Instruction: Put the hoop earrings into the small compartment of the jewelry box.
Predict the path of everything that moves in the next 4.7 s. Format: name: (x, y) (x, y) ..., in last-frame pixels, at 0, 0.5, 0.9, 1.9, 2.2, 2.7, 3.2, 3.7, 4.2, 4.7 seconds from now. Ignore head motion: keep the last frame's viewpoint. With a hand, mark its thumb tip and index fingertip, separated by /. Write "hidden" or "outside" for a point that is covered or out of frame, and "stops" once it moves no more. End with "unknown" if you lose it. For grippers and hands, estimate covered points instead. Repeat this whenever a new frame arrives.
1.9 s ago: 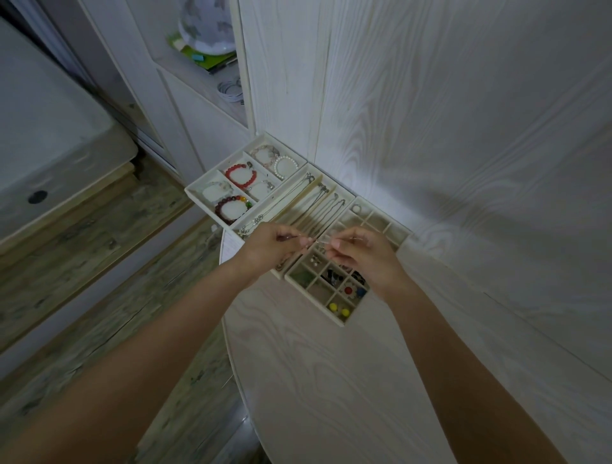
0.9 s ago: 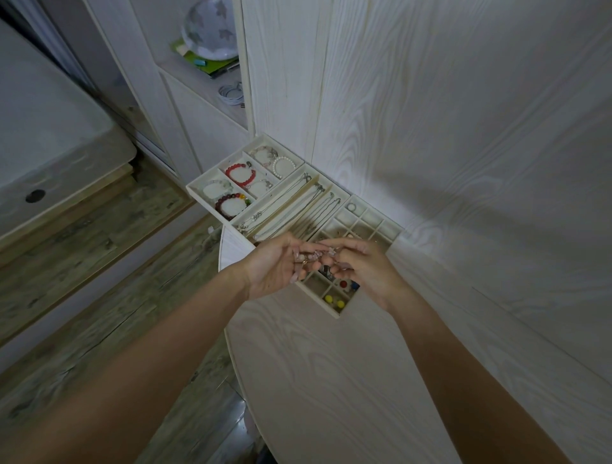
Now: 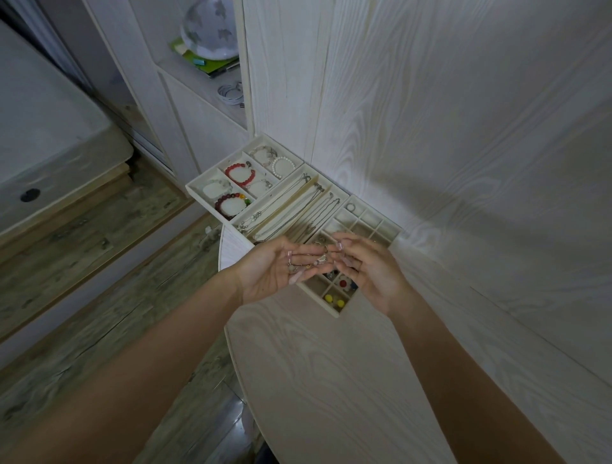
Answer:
small metallic earrings: (291, 263) (299, 264) (302, 259) (326, 267) (319, 277) hidden hidden hidden hidden hidden
left hand: (301, 250)/(325, 253) (308, 252)/(330, 255) (309, 242)/(326, 259) (319, 267)/(331, 261) (307, 274)/(312, 275) (313, 272)/(312, 272) (319, 272)/(315, 270) (309, 265)/(311, 265) (285, 287)/(304, 281) (300, 278)/(326, 271)
right hand: (339, 243)/(330, 235) (320, 260)/(323, 260) (344, 243)/(336, 243) (331, 269)/(328, 270) (327, 282)/(325, 281) (328, 287)/(329, 284) (344, 271)/(337, 272) (335, 283)/(327, 276) (333, 286)/(321, 281) (335, 284)/(328, 281)

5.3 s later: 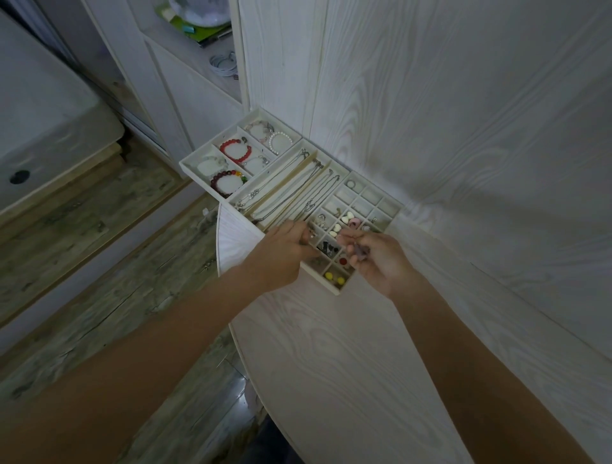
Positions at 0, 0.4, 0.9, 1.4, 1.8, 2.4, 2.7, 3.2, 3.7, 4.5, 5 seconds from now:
silver sparkly earrings: (360, 251) (342, 244) (343, 227) (379, 202) (383, 191) hidden hidden hidden hidden hidden hidden
left hand: (297, 254)/(322, 247) (325, 231)/(337, 219) (336, 218)/(335, 214) (375, 195)/(372, 192) (377, 182)/(375, 179) (383, 198)/(384, 200) (387, 201)/(384, 195) (367, 204)/(383, 200) (375, 205)/(385, 204) (360, 203)/(376, 199) (395, 193)/(397, 201)
right hand: (352, 243)/(339, 235) (333, 236)/(327, 225) (345, 231)/(329, 221) (378, 214)/(371, 216) (393, 211)/(390, 209) (405, 206)/(402, 207) (397, 210)/(395, 213) (397, 211)/(389, 215) (402, 209)/(392, 210) (397, 214)/(386, 216) (395, 204)/(390, 197)

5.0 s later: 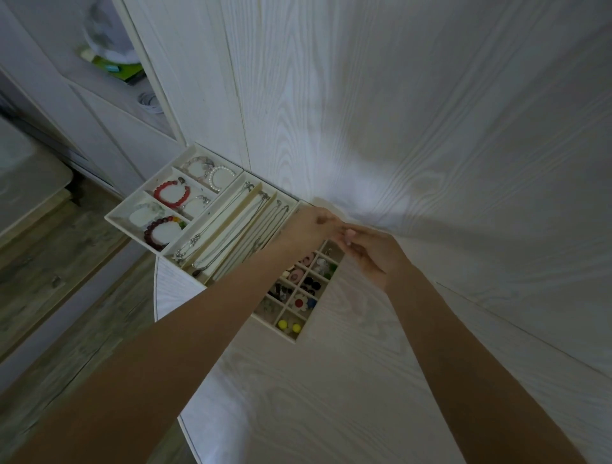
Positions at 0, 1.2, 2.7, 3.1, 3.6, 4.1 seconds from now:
left hand: (341, 224)/(345, 232) (326, 222)/(324, 223) (342, 226)/(338, 224) (331, 222)/(335, 219) (317, 239)/(331, 232) (322, 238)/(337, 232)
right hand: (344, 235)/(337, 228) (350, 232)/(346, 231) (349, 236)/(351, 241) (351, 234)/(351, 238) (355, 234)/(354, 237) (358, 235)/(355, 238)

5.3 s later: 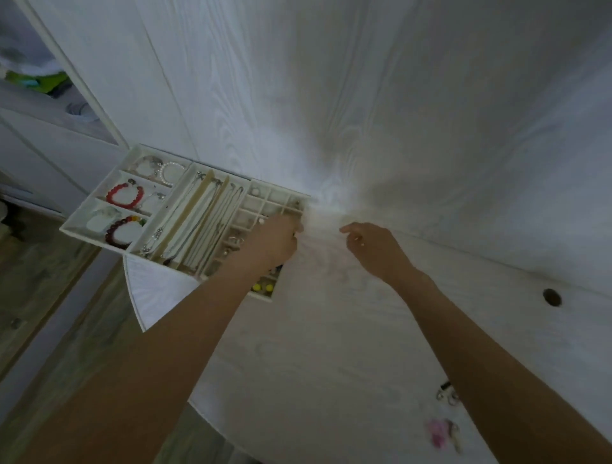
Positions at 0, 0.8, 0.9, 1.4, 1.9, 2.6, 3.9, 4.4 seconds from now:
blue-and-white earrings with dark bars: hidden (461, 384) (461, 384) (463, 386) (477, 386) (491, 360) (358, 275) (291, 259)
thin gold hoop earrings: hidden (457, 374) (457, 374) (461, 377) (481, 364) (510, 361) (388, 288) (317, 264)
left hand: (293, 233)/(297, 234) (449, 388)/(444, 365) (453, 387)/(446, 369) (457, 374)/(448, 366) (467, 369)/(470, 368) (481, 357)/(490, 359) (347, 276)/(355, 271) (280, 255)/(280, 247)
right hand: (351, 237)/(340, 229) (471, 383)/(455, 361) (465, 390)/(453, 370) (465, 383)/(462, 373) (474, 366)/(484, 375) (498, 350)/(496, 356) (364, 275)/(356, 278) (289, 247)/(289, 251)

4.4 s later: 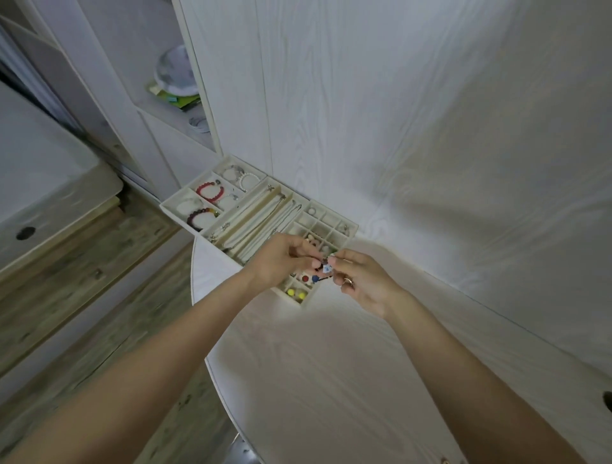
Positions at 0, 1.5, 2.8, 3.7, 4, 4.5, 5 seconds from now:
blue-and-white earrings with dark bars: (326, 270) (292, 264) stops
thin gold hoop earrings: (348, 281) hidden hidden hidden hidden hidden (312, 252)
left hand: (318, 264)/(320, 258) (276, 253)/(276, 255) (274, 257)/(278, 255) (284, 264)/(289, 262) (275, 253)/(283, 253) (269, 279)/(287, 269) (294, 252)/(301, 248)
right hand: (327, 260)/(326, 263) (310, 265)/(307, 265) (303, 257)/(299, 258) (312, 254)/(306, 253) (316, 251)/(309, 252) (332, 250)/(316, 247) (313, 255)/(307, 232)

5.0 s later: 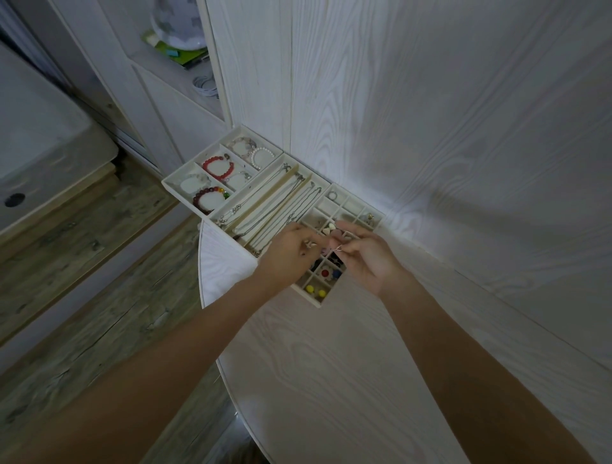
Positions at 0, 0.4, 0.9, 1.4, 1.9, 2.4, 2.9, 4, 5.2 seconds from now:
thin gold hoop earrings: (338, 247) (321, 239) (309, 228) (309, 220) hidden hidden hidden (317, 221) hidden
left hand: (318, 246)/(326, 243) (314, 242)/(317, 241) (304, 234)/(306, 233) (305, 222)/(307, 221) (275, 224)/(298, 208) (273, 223)/(298, 206) (272, 223)/(299, 205) (297, 242)/(309, 225) outside
right hand: (339, 251)/(332, 224) (323, 240)/(317, 231) (312, 227)/(304, 221) (310, 222)/(308, 221) (319, 218)/(315, 221) (319, 211)/(314, 208) (312, 217)/(315, 216) (343, 226)/(340, 227) outside

